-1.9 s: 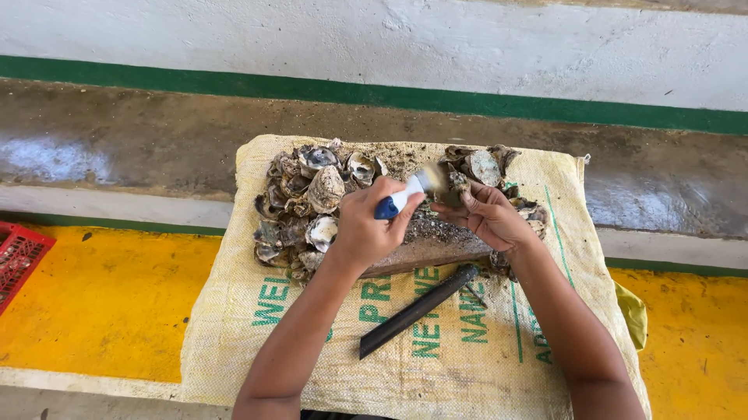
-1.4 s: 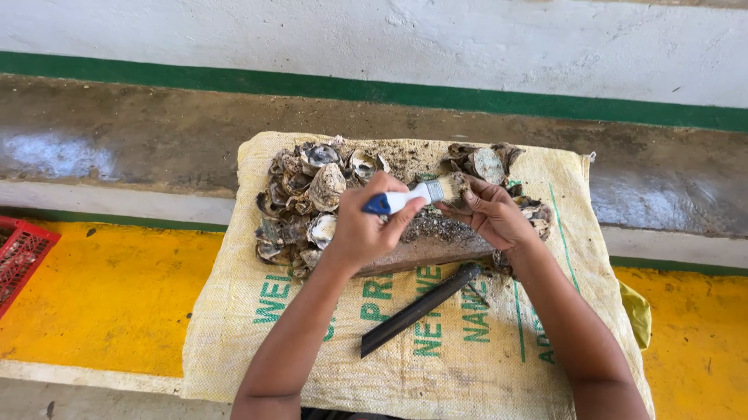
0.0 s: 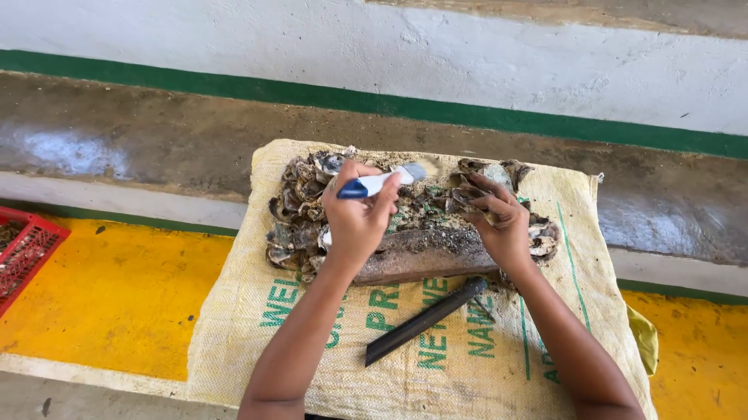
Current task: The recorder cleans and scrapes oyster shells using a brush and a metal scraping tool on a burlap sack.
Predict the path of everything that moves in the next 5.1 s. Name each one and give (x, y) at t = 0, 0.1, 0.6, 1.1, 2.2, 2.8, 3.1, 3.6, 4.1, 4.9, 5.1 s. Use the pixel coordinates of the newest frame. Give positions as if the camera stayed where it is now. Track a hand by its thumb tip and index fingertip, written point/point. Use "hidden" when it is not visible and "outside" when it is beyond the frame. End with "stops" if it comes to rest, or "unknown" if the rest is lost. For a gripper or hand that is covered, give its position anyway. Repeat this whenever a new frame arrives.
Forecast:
white paintbrush with blue handle tip: (383, 182) (401, 191) (439, 210) (412, 203) (269, 196) (417, 244) (418, 247) (420, 240) stops
long black metal scraper: (425, 320) (425, 320) (425, 320) (425, 320) (425, 320) (425, 320) (425, 320) (429, 317) (424, 250) (407, 241) (405, 243)
dark cupped oyster shell: (466, 199) (467, 203) (485, 203) (470, 195) (378, 169) (387, 174) stops
small gray-brown oyster shell: hidden hidden hidden hidden hidden hidden hidden (546, 195) (523, 213) (493, 210) (491, 209)
left hand: (396, 173)/(385, 180) (411, 185)/(401, 190) (440, 210)/(427, 210) (421, 194)/(409, 199) (273, 198)/(246, 205) (388, 276)/(401, 267) (386, 281)/(402, 266) (404, 339)/(413, 310) (398, 293)/(393, 271) (384, 281)/(377, 250) (383, 283)/(378, 252)
right hand: (465, 214)/(470, 207) (462, 214)/(463, 202) (466, 213)/(479, 188) (463, 219)/(475, 188) (377, 171)/(377, 161) (539, 201)/(540, 183) (524, 206)/(535, 190) (559, 197)/(553, 166) (523, 211)/(519, 210) (482, 218)/(478, 202) (496, 219)/(487, 203)

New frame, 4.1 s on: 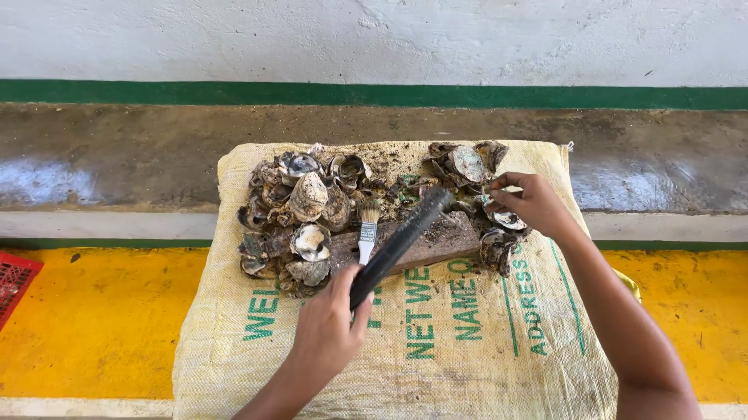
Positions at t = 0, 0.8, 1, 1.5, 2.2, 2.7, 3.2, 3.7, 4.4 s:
long black metal scraper: (394, 250) (374, 243) (371, 245) (381, 242) (431, 255) (429, 260) stops
small gray-brown oyster shell: (493, 196) (464, 196) (462, 196) (457, 207) (478, 219) (476, 218) stops
left hand: (371, 297)/(364, 275) (355, 287)/(344, 257) (354, 290)/(344, 259) (361, 290)/(350, 259) (409, 307)/(404, 263) (409, 311)/(404, 267) (404, 317)/(406, 267) (410, 318)/(406, 272) (411, 315)/(409, 272)
right hand: (493, 195)/(490, 193) (454, 206)/(449, 189) (468, 206)/(458, 190) (475, 207)/(471, 184) (467, 237)/(467, 204) (463, 240)/(470, 197) (462, 239)/(478, 188) stops

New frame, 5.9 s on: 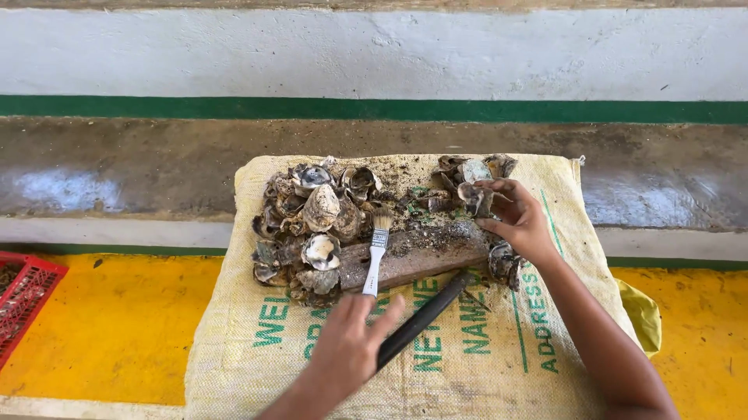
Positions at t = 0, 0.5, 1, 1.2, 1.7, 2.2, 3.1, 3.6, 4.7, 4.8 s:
white paintbrush with blue handle tip: (376, 259) (382, 259) (416, 224) (393, 200) (410, 222) (390, 212) (394, 210) (410, 208) (422, 212) (433, 212)
small gray-brown oyster shell: (475, 197) (447, 203) (442, 205) (438, 211) (438, 222) (440, 222) (443, 210) (453, 192) (455, 189) (463, 185)
left hand: (384, 328)/(397, 300) (379, 276)/(387, 272) (428, 229)/(414, 216) (414, 207)/(399, 207) (425, 225)/(413, 227) (397, 203)/(390, 207) (397, 203)/(389, 202) (431, 223)/(419, 215) (440, 227)/(433, 219) (439, 224)/(433, 210)
right hand: (479, 222)/(489, 188) (453, 227)/(450, 184) (448, 228)/(441, 186) (449, 234)/(439, 195) (447, 247)/(428, 213) (447, 247)/(428, 210) (448, 239)/(443, 189) (474, 189)/(467, 178) stops

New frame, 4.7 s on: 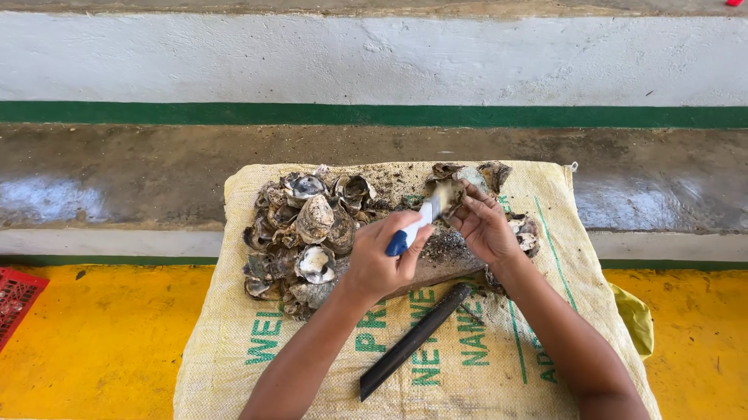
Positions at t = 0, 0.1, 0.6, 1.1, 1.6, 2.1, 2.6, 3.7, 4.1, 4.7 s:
white paintbrush with blue handle tip: (420, 219) (431, 220) (424, 214) (417, 209) (407, 210) (406, 209) (404, 209) (387, 199) (404, 209) (390, 206)
small gray-brown oyster shell: (451, 196) (458, 191) (454, 196) (454, 191) (464, 192) (454, 202) (445, 210) (453, 218) (447, 206) (454, 207)
left hand: (437, 235)/(430, 226) (436, 232)/(430, 217) (434, 232)/(426, 218) (420, 219)/(413, 208) (420, 214)/(413, 212) (424, 214)/(406, 206) (425, 218)/(411, 214) (387, 191)/(387, 199) (419, 211)/(411, 214) (403, 205)/(394, 202)
right hand: (468, 200)/(460, 183) (469, 198)/(465, 181) (467, 206)/(462, 181) (468, 197)/(454, 190) (474, 201)/(471, 191) (463, 209)/(455, 190) (455, 218)/(445, 196) (456, 230)/(442, 209) (458, 211)/(448, 193) (462, 212)/(453, 199)

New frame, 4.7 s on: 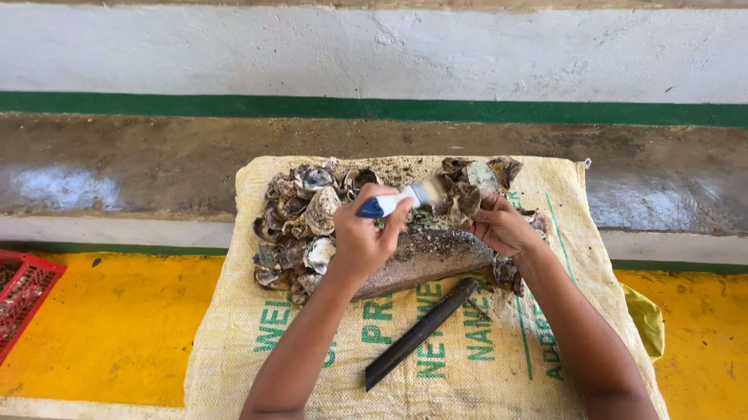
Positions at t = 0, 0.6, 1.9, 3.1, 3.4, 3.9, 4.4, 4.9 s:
white paintbrush with blue handle tip: (397, 201) (399, 198) (425, 219) (279, 203) (388, 240) (375, 253) stops
small gray-brown oyster shell: (463, 203) (455, 210) (463, 194) (358, 184) stops
left hand: (411, 199)/(402, 196) (400, 189)/(398, 192) (440, 223)/(423, 214) (292, 204)/(271, 195) (385, 255)/(391, 237) (390, 316)/(407, 299) (404, 351)/(419, 324) (412, 354)/(413, 321)
right hand: (471, 209)/(462, 195) (462, 219)/(449, 199) (477, 196)/(464, 180) (368, 171)/(365, 146) (481, 165)/(476, 137) (517, 189)/(512, 173) (480, 199)/(452, 175) (504, 205)/(491, 193)

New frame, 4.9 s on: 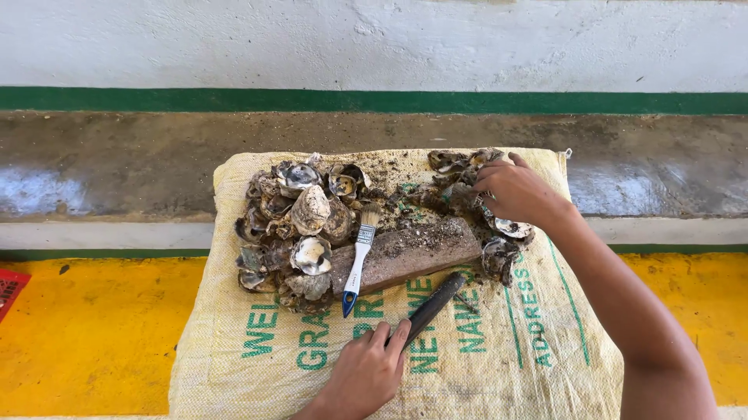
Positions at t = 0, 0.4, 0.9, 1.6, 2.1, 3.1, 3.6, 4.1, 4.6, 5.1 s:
long black metal scraper: (413, 325) (416, 329) (361, 267) (365, 253) (421, 263) (430, 254) (436, 262) (440, 254) (445, 248) (405, 255)
rough gray oyster shell: (463, 192) (448, 181) (443, 184) (448, 227) (467, 223) (467, 223) (471, 224) (470, 224) (472, 224) (464, 219)
left hand: (401, 355)/(402, 321) (399, 363)/(390, 336) (346, 317)/(332, 284) (353, 308)/(339, 272) (402, 312)/(396, 273) (413, 307)/(401, 264) (415, 311)/(406, 269) (419, 316)/(416, 278) (417, 314)/(411, 275) (404, 302)/(396, 261)
right hand: (489, 201)/(476, 188) (459, 186)/(448, 177) (471, 194)/(446, 190) (444, 219)/(426, 214) (474, 216)/(472, 205) (476, 214)/(473, 205) (479, 214)/(473, 206) (483, 214)/(485, 220) (481, 214)/(477, 209) (480, 213)/(475, 202)

